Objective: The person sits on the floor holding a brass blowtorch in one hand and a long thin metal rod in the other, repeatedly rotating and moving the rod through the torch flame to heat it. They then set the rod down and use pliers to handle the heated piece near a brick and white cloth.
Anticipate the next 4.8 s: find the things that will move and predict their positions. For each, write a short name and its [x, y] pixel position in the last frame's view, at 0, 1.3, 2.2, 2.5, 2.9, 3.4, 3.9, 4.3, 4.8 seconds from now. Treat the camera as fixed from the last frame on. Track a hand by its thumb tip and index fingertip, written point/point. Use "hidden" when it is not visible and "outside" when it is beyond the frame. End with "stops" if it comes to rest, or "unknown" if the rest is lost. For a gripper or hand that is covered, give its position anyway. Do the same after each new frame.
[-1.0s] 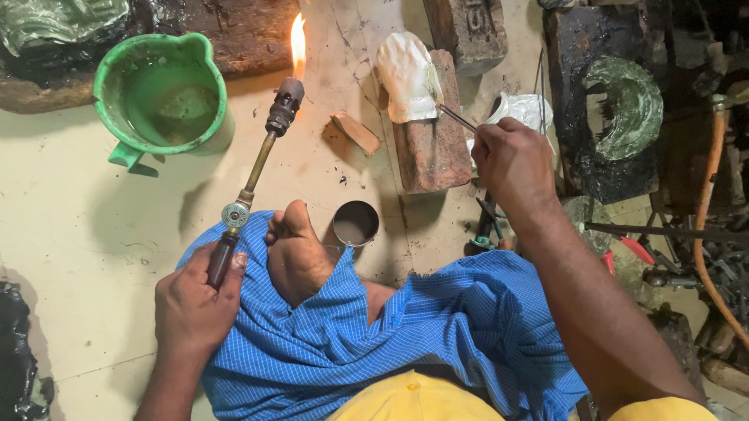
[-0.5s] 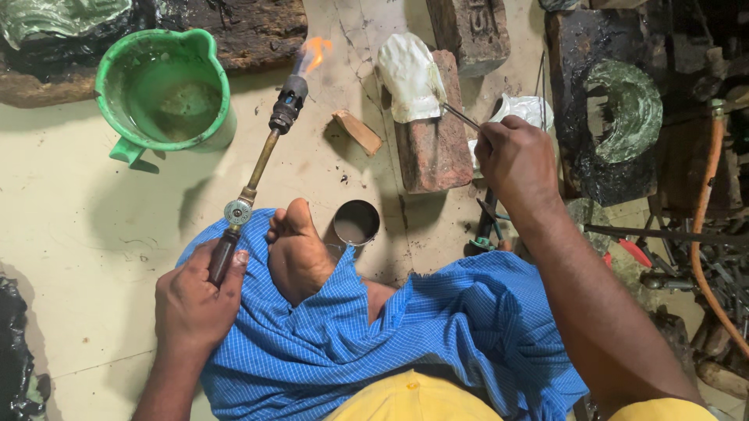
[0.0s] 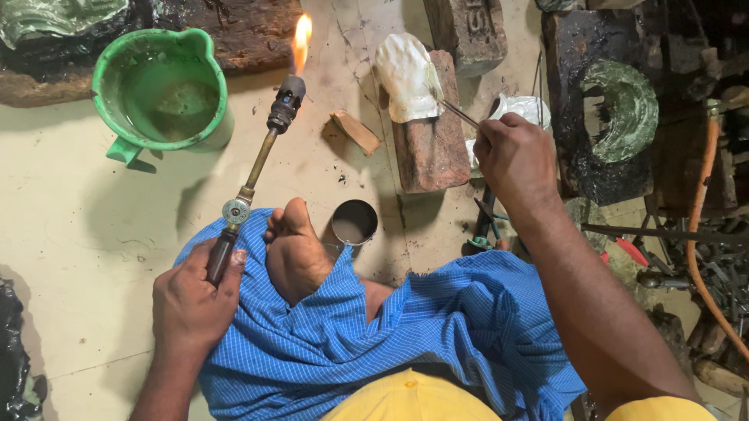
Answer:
brass blowtorch with dark handle: [253, 178] [411, 186] [406, 185] [409, 186] [397, 200] [404, 199] [398, 200] [393, 194] [382, 191]
long thin metal tweezers: [463, 117] [469, 263] hidden hidden hidden [481, 271] [451, 236] [437, 219] [385, 248]
left hand: [241, 252]/[225, 242] [357, 267]/[351, 236] [354, 271]/[344, 242] [353, 274]/[343, 249] [363, 270]/[348, 243] stops
right hand: [482, 142]/[483, 142] [375, 201]/[388, 194] [374, 210]/[378, 197] [367, 209]/[377, 197] [433, 211]/[448, 184] [376, 236]/[390, 209] [429, 241]/[439, 195] [448, 243]/[446, 227] [407, 262]/[407, 261]

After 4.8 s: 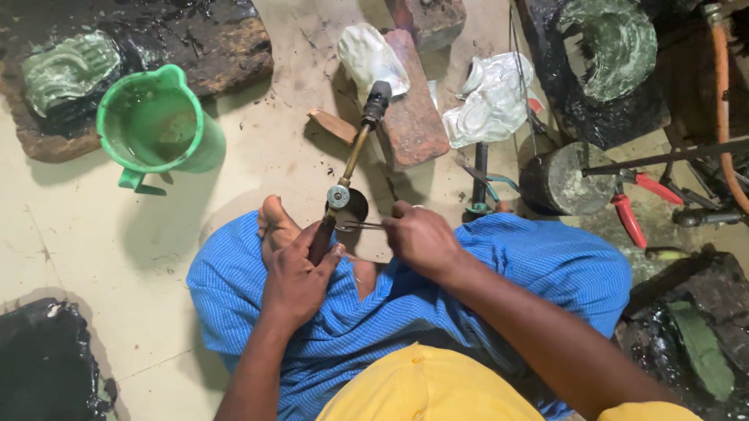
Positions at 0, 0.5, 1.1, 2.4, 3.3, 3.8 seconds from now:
brass blowtorch with dark handle: [349, 171] [344, 169] [343, 171] [342, 171] [341, 170] [324, 170]
long thin metal tweezers: [370, 226] [367, 218] [359, 223] [354, 210] stops
right hand: [393, 235]/[394, 234] [389, 231]/[388, 226] [379, 230]/[382, 230] [377, 219]/[376, 217] [373, 228]/[374, 226] [375, 221]/[373, 217]

